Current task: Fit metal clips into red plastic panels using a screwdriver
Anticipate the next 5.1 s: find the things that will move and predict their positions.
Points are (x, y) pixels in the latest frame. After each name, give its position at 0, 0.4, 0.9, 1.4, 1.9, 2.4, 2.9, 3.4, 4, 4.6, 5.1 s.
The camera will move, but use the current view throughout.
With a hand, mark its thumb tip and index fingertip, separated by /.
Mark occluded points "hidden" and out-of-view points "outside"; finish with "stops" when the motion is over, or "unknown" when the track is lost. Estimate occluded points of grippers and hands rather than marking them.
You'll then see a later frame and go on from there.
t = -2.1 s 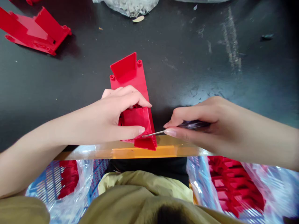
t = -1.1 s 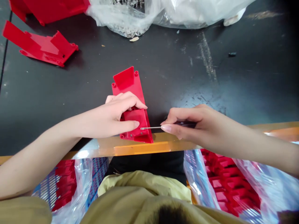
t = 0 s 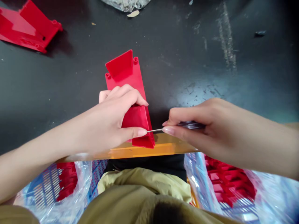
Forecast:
purple-handled screwdriver: (175, 127) (181, 128) (178, 128) (179, 127) (177, 127) (179, 127) (178, 125) (177, 127) (177, 126) (178, 128) hidden
left hand: (144, 128)/(142, 113) (139, 118)/(143, 112) (135, 123)/(143, 114) (145, 137)/(144, 113) (144, 131)/(143, 114) (137, 118)/(143, 113) (138, 121)/(144, 115) (136, 121)/(143, 115) (144, 130)/(142, 114) (135, 126)/(143, 116) (143, 124)/(142, 115)
right hand: (166, 130)/(185, 139) (174, 136)/(168, 134) (167, 140)/(163, 133) (166, 138)/(164, 136) (164, 136)/(171, 141) (166, 133)/(167, 137) (167, 129)/(167, 133) (167, 133)/(167, 136) (167, 130)/(175, 139) (166, 132)/(173, 139) unknown

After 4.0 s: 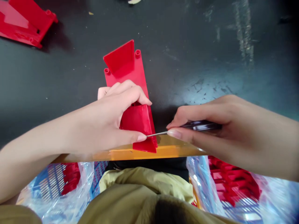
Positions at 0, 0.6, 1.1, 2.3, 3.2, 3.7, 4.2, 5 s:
red plastic panel: (131, 98) (131, 99) (131, 97) (132, 100) (131, 105) (130, 111) (130, 107) (130, 105)
purple-handled screwdriver: (183, 128) (184, 131) hidden (187, 136) (238, 126) (208, 134) (167, 134) (164, 132)
left hand: (145, 131)/(144, 113) (136, 127)/(145, 117) (145, 125)/(143, 116) (145, 133)/(145, 113) (150, 137)/(145, 109) (133, 143)/(141, 109) (131, 138)/(138, 112) (129, 131)/(140, 114)

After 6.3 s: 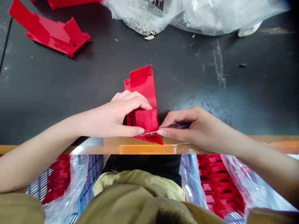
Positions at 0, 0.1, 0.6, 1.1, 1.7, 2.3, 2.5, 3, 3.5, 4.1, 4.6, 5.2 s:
red plastic panel: (143, 106) (143, 106) (143, 107) (143, 106) (144, 107) (145, 108) (145, 107) (145, 106) (144, 106) (143, 107) (140, 111) (139, 116)
purple-handled screwdriver: (166, 128) (166, 128) (165, 125) (165, 127) (177, 128) (174, 128) (174, 128) (173, 128) (174, 128) (176, 125) (210, 99) (210, 99)
left hand: (143, 130)/(149, 115) (143, 132)/(149, 115) (143, 132)/(149, 115) (146, 132)/(148, 117) (148, 132)/(147, 114) (157, 129)/(147, 114) (156, 126)/(146, 115) (153, 126)/(147, 115) (154, 129)/(147, 114) (153, 126)/(146, 112) (142, 131)/(146, 111) (132, 127)/(131, 107)
right hand: (158, 135)/(162, 137) (158, 135)/(162, 137) (158, 131)/(163, 134) (156, 129)/(166, 136) (172, 135)/(174, 135) (171, 134)/(172, 135) (170, 133)/(173, 135) (169, 134)/(176, 137) (169, 133)/(175, 136) (177, 126)/(186, 133) (169, 115)/(174, 109) (143, 129)/(156, 125)

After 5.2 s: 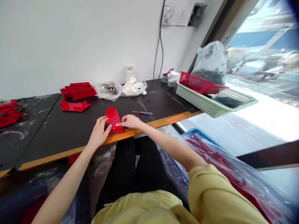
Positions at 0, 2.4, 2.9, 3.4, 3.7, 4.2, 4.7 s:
red plastic panel: (75, 106) (75, 106) (77, 108) (84, 102) (108, 115) (116, 120) (118, 120)
left hand: (112, 126)/(110, 119) (94, 113)/(90, 107) (84, 109)/(80, 106) (82, 95)/(82, 95) (101, 107)/(104, 109) (103, 111)/(104, 113) (108, 113)/(108, 114)

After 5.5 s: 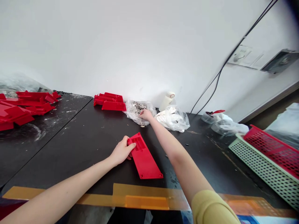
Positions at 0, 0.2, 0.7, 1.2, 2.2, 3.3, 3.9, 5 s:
red plastic panel: (144, 157) (144, 157) (144, 157) (140, 153) (138, 154) (143, 163) (142, 170) (148, 176)
small metal clip: hidden hidden hidden hidden hidden hidden (152, 136) (147, 159)
left hand: (136, 143)/(135, 143) (136, 143)/(135, 144) (137, 143)/(136, 142) (136, 141)/(134, 139) (131, 142)/(131, 139) (136, 143)/(136, 145) (139, 150)/(135, 150) (142, 161)/(140, 162)
right hand: (138, 114)/(140, 114) (139, 113)/(141, 112) (161, 127)/(160, 129) (241, 221)/(233, 222) outside (137, 109)/(137, 109) (152, 133)/(151, 127) (149, 159)/(149, 160)

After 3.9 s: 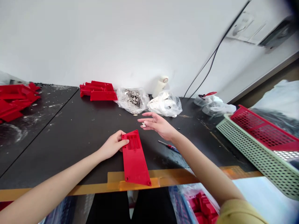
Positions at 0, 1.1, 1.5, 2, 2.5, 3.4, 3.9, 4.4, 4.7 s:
red plastic panel: (135, 158) (139, 167) (139, 168) (139, 170) stops
small metal clip: (143, 125) (139, 147) stops
left hand: (132, 139)/(127, 140) (135, 149)/(133, 151) stops
right hand: (143, 121)/(142, 116) (141, 147)/(141, 148) (142, 145)/(140, 146) (142, 146)/(142, 148) (143, 147)/(144, 149) (148, 138)/(141, 137) (168, 98)/(170, 97) (163, 109)/(165, 107) (164, 107)/(166, 105)

